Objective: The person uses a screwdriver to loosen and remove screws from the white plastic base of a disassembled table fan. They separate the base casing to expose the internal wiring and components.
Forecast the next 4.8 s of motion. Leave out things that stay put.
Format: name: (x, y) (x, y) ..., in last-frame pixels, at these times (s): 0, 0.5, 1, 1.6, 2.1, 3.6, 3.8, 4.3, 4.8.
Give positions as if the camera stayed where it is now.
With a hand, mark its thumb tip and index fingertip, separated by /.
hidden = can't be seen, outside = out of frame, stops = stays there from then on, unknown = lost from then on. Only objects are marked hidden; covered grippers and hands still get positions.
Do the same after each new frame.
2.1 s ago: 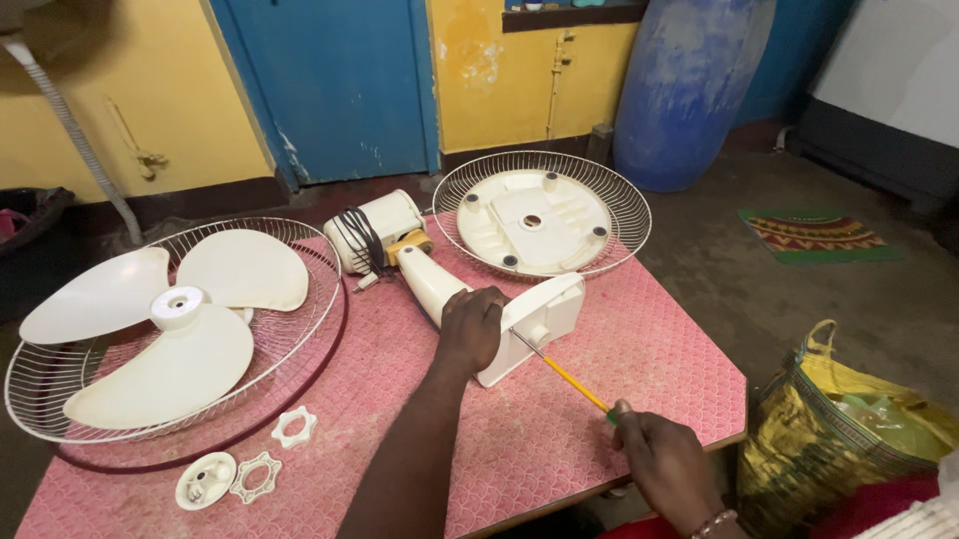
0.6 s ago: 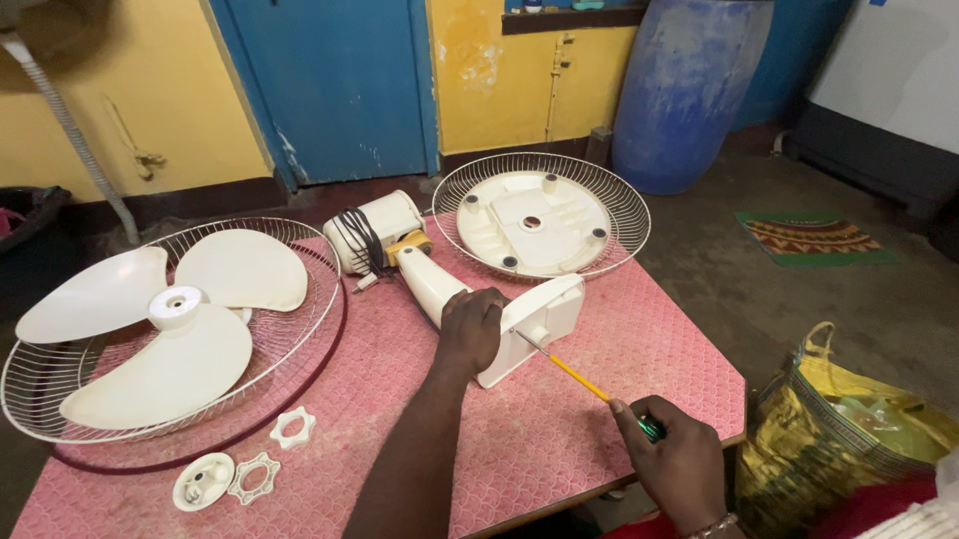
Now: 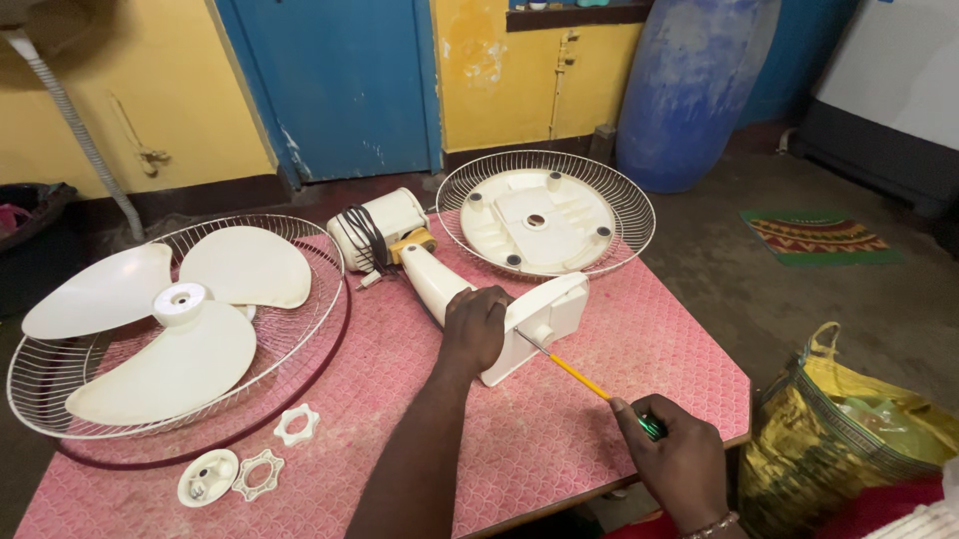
yellow and green screwdriver: (589, 383) (589, 382) (590, 381) (591, 383) (591, 386) (601, 386) (658, 327) (593, 279) (592, 269)
left hand: (500, 301)/(508, 307) (501, 301)/(509, 307) (501, 301)/(509, 308) (502, 302)/(510, 307) (501, 301)/(509, 309) (500, 302)/(507, 294) (514, 333)/(513, 313) (501, 337)/(509, 332) (503, 345)/(505, 341)
right hand: (618, 406)/(634, 419) (618, 406)/(635, 421) (619, 406)/(637, 420) (619, 405)/(637, 420) (621, 410)/(639, 419) (611, 410)/(640, 414) (656, 367)/(640, 374) (583, 312)/(569, 313) (583, 300)/(571, 305)

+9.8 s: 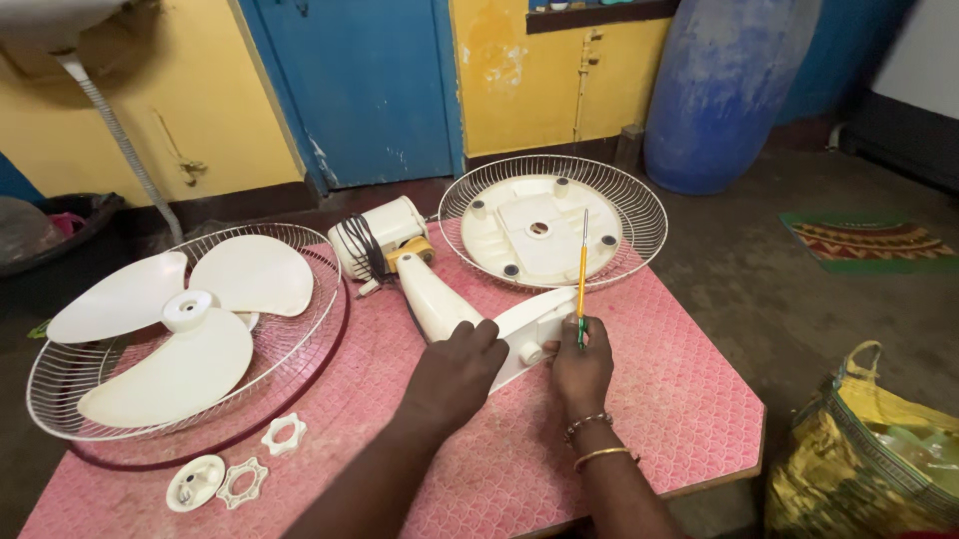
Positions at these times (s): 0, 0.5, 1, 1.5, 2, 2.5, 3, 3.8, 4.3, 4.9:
left hand: (490, 364)/(495, 356) (487, 363)/(486, 360) (485, 361)/(496, 352) (492, 352)/(495, 351) (486, 360)/(489, 357) (487, 363)/(501, 348) (488, 360)/(491, 355) (495, 352)/(493, 350) (492, 360)/(495, 354) (371, 450)/(375, 443)

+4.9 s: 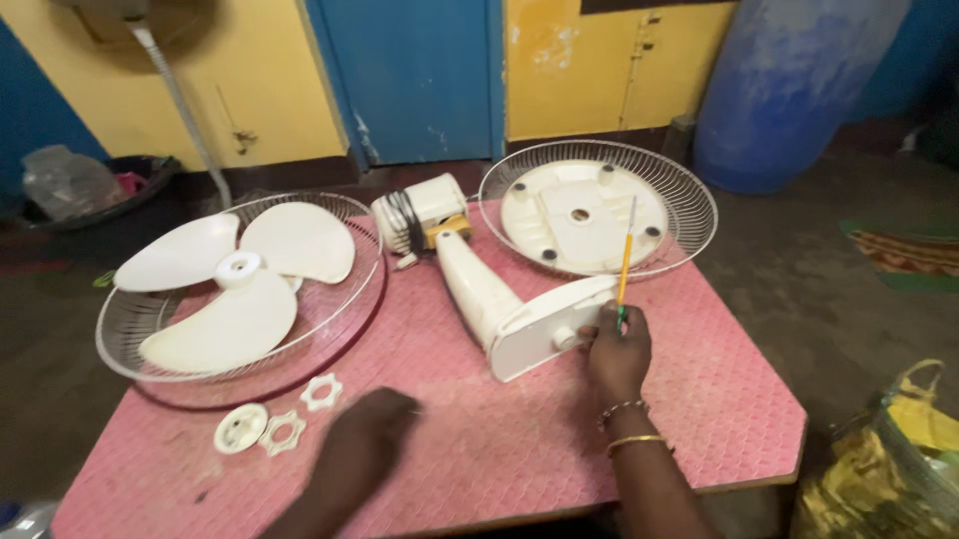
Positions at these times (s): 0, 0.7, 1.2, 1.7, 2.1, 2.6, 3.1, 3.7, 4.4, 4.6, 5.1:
yellow and green screwdriver: (625, 268) (627, 267) (625, 269) (630, 271) (643, 306) (653, 345) (651, 357) (649, 357) (650, 349) (646, 356) (661, 351)
left hand: (407, 415)/(411, 409) (223, 441)/(225, 425) (210, 448)/(210, 430) (249, 395)/(247, 377) (545, 312)/(543, 289) (585, 297)/(580, 272) stops
right hand: (610, 301)/(603, 311) (611, 303)/(604, 313) (610, 304)/(604, 314) (613, 306)/(605, 316) (653, 347)/(662, 342) (668, 383)/(681, 370) (668, 392)/(680, 381) (666, 390)/(677, 381) (670, 388)/(690, 389) (670, 381)/(685, 411) (673, 376)/(695, 388)

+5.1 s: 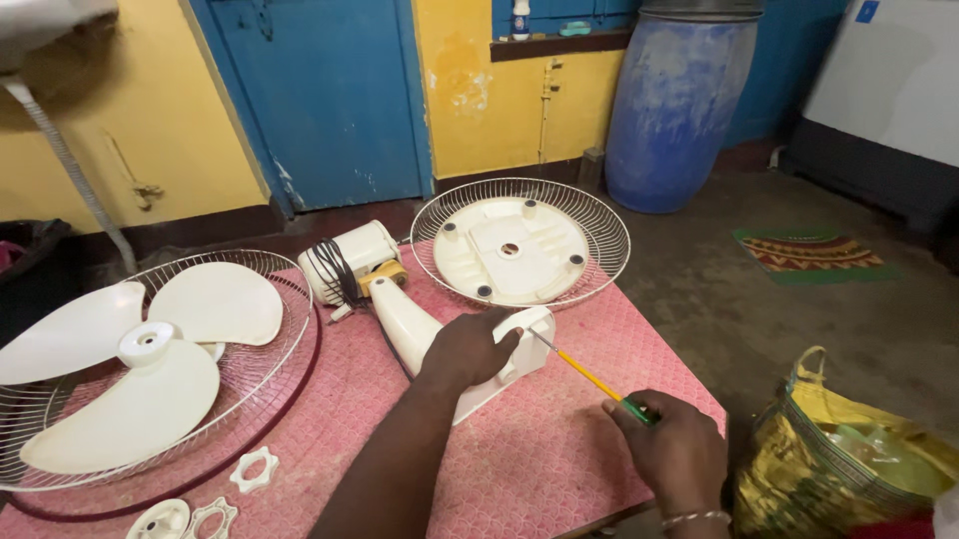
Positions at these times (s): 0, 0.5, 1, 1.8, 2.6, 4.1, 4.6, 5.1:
right hand: (608, 402)/(629, 410) (616, 408)/(633, 428) (618, 404)/(631, 439) (617, 413)/(642, 426) (625, 405)/(628, 443) (620, 415)/(637, 435) (618, 420)/(642, 435) (633, 397)/(651, 416)

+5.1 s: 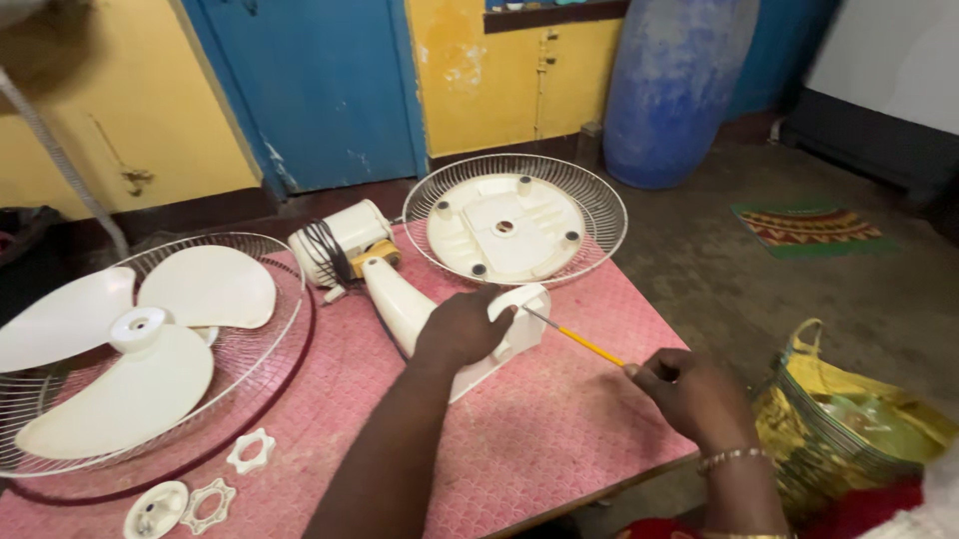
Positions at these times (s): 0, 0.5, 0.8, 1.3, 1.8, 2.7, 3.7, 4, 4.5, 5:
yellow and green screwdriver: (595, 349) (597, 348) (598, 348) (598, 351) (599, 350) (587, 362) (545, 260) (536, 262) (531, 263) (525, 266)
white fan stand with motor: (412, 311) (415, 308) (412, 304) (411, 308) (412, 308) (402, 313) (395, 316) stops
left hand: (513, 310)/(502, 290) (509, 309)/(498, 292) (486, 314)/(498, 297) (488, 311)/(490, 297) (489, 310)/(490, 299) (480, 348)/(481, 310) (494, 322)/(501, 318) (499, 334)/(504, 324) (504, 325)/(509, 326) (510, 327)/(519, 315)
right hand: (630, 370)/(649, 389) (625, 374)/(641, 384) (625, 378)/(647, 399) (630, 378)/(648, 378) (630, 378)/(656, 387) (617, 391)/(640, 396) (545, 298)/(535, 300) (538, 296)/(533, 300) (529, 294)/(526, 301) (527, 297)/(527, 309)

